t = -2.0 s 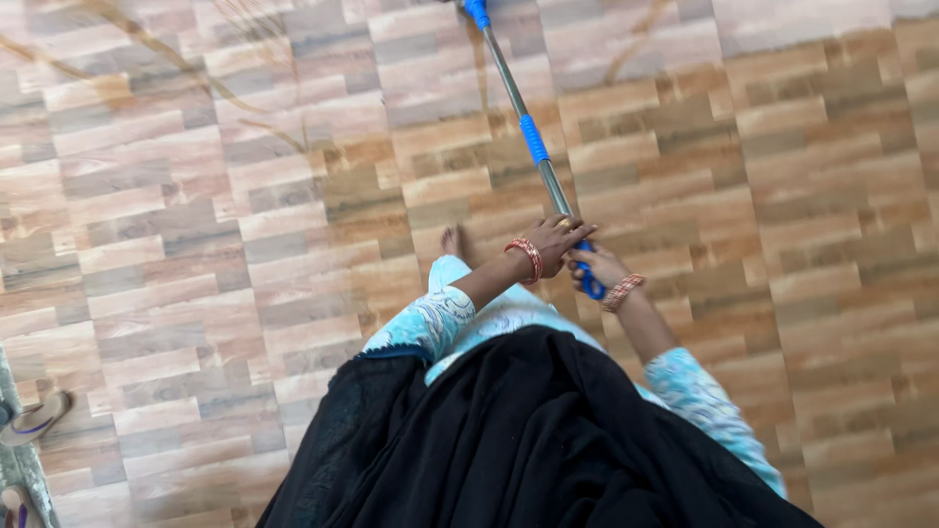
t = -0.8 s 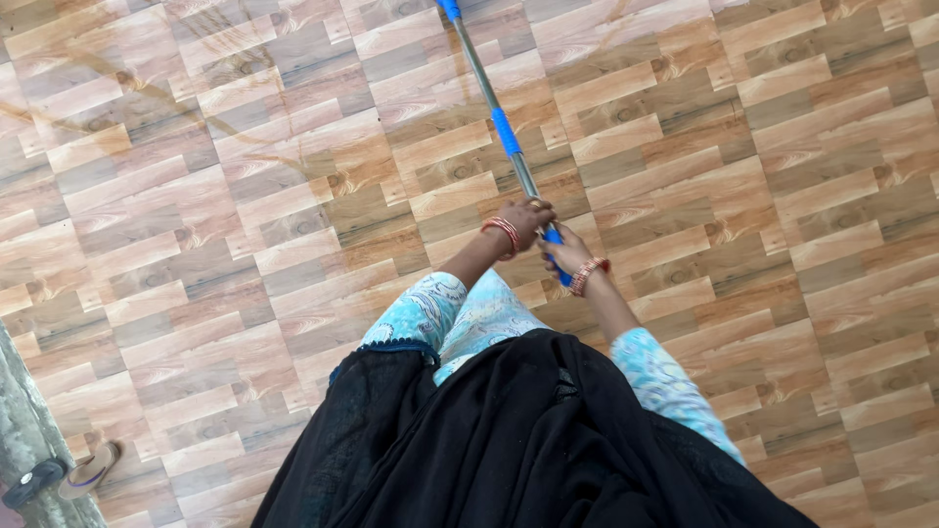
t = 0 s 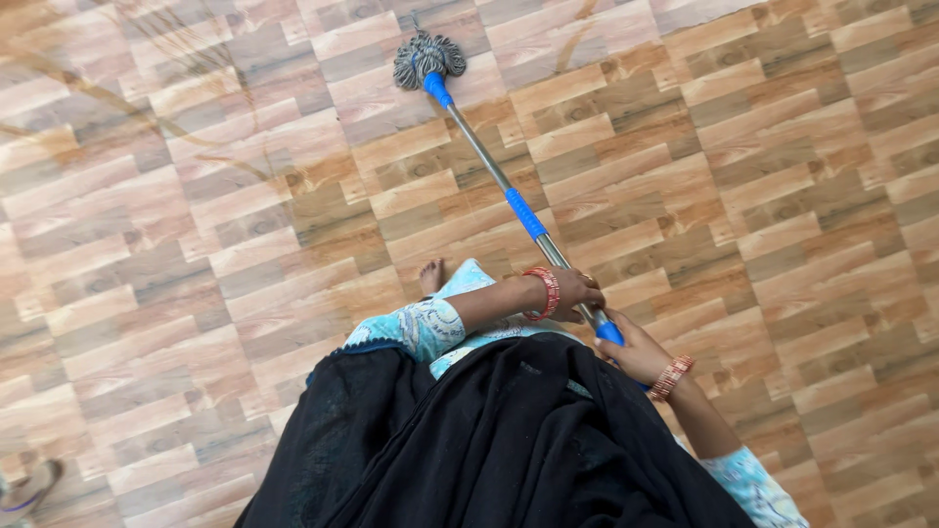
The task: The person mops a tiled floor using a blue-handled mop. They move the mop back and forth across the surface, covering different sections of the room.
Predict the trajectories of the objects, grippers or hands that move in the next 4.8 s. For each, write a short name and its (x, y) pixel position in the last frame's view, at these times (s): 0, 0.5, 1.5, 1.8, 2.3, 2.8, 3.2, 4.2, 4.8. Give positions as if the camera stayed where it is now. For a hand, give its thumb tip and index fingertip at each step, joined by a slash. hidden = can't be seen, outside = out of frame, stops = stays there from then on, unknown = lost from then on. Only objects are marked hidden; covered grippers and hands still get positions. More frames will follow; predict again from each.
blue-handled string mop: (514, 198) (480, 127) (503, 176) (479, 123) (512, 122) (523, 135) (493, 80) (504, 101) (502, 60)
left hand: (579, 323)/(600, 306) (501, 242)/(526, 216) (565, 312)/(591, 276) (532, 281)/(547, 228) (618, 274)/(615, 229) (638, 286)/(638, 249) (558, 216)/(554, 187) (607, 228)/(604, 200) (547, 182)/(542, 159)
right hand: (594, 340)/(597, 307) (515, 253)/(531, 227) (574, 316)/(582, 285) (524, 233)/(520, 233) (590, 225)/(579, 224) (607, 254)/(596, 252) (532, 190)/(526, 186) (574, 210)/(570, 213) (528, 171)/(524, 163)

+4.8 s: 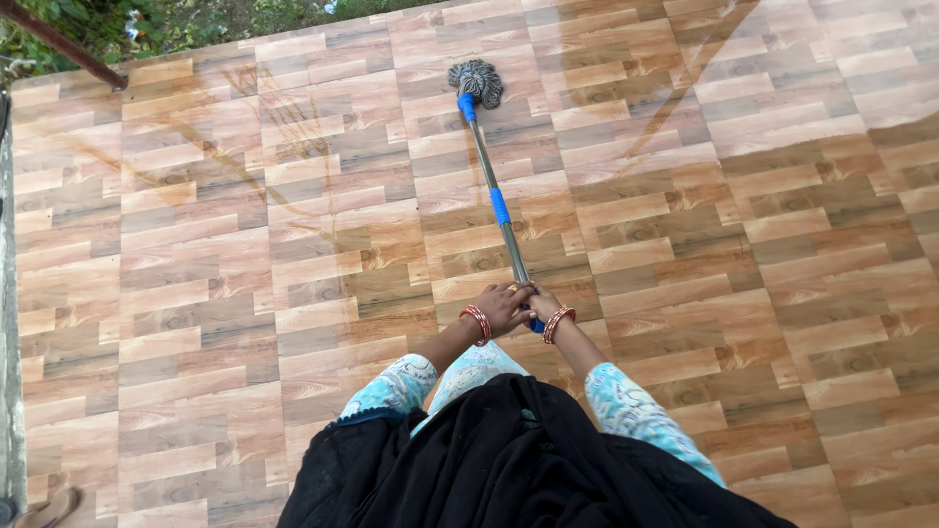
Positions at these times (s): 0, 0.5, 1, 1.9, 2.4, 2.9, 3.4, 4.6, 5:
blue-handled string mop: (496, 194) (499, 239) (495, 216) (510, 218) (487, 228) (487, 183) (509, 224) (480, 191) (456, 217)
left hand: (535, 315)/(532, 289) (573, 391)/(580, 352) (545, 354)/(552, 322) (566, 345)/(577, 324) (549, 351)/(557, 328) (513, 293)/(520, 276) (578, 357)/(587, 333) (494, 296)/(488, 278) (461, 359)/(455, 316)
right hand: (520, 293)/(516, 284) (563, 348)/(555, 332) (537, 321)/(526, 307) (558, 317)/(551, 309) (536, 326)/(530, 324) (509, 281)/(505, 276) (572, 330)/(563, 325) (491, 284)/(485, 290) (436, 332)/(436, 315)

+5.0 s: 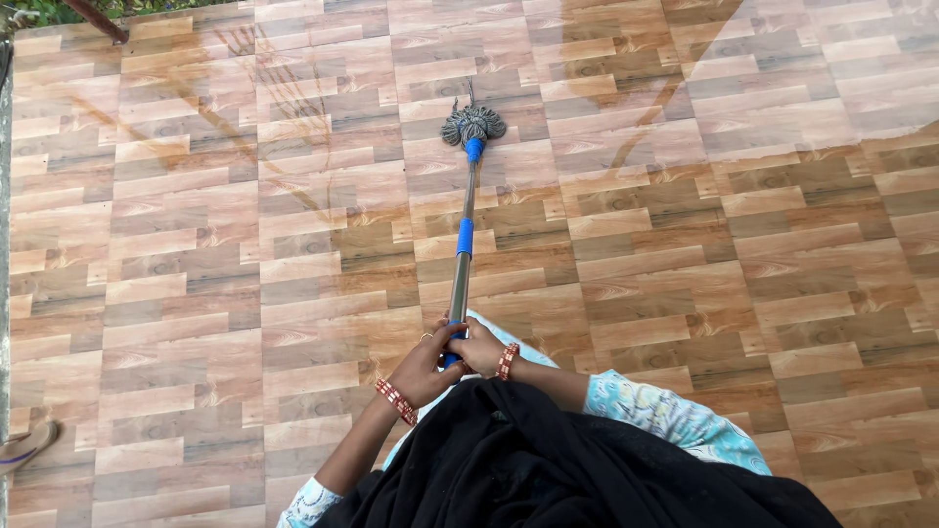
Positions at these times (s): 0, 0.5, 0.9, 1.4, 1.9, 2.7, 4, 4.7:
blue-handled string mop: (467, 226) (462, 206) (438, 232) (424, 295) (461, 257) (465, 283) (460, 297) (579, 260)
left hand: (466, 367)/(463, 324) (470, 310)/(457, 276) (418, 358)/(409, 320) (346, 433)/(341, 408) (409, 355)/(404, 349) (371, 397)/(377, 369) (344, 406)/(349, 377) (543, 372)/(559, 359)
right hand: (443, 342)/(444, 325) (451, 299)/(452, 294) (418, 333)/(407, 315) (382, 388)/(377, 379) (425, 330)/(421, 320) (407, 364)/(406, 352) (383, 367)/(383, 359) (584, 374)/(586, 361)

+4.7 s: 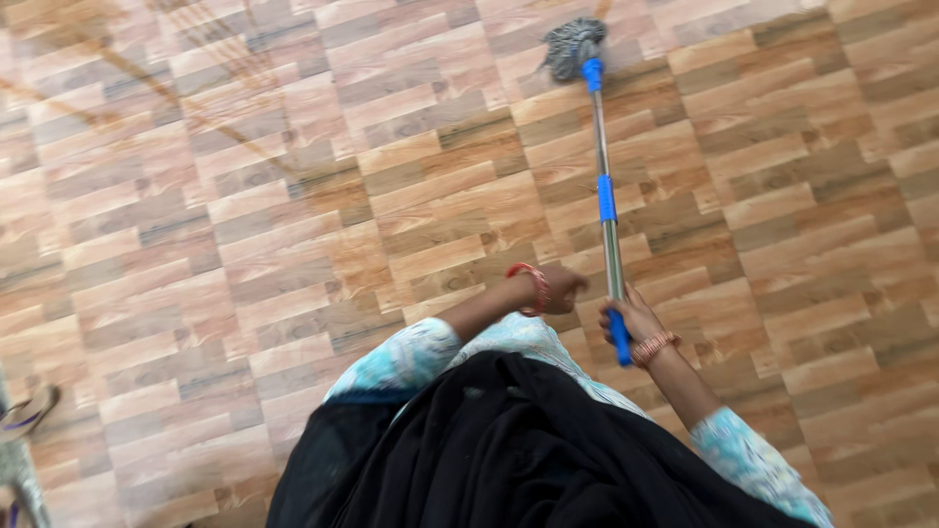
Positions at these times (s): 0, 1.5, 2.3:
blue-handled string mop: (605, 185) (601, 185) (578, 115)
left hand: (565, 302)/(582, 289) (672, 382)/(680, 318) (593, 267)/(590, 222)
right hand: (608, 304)/(611, 291) (650, 302)/(637, 295) (575, 220)/(574, 219)

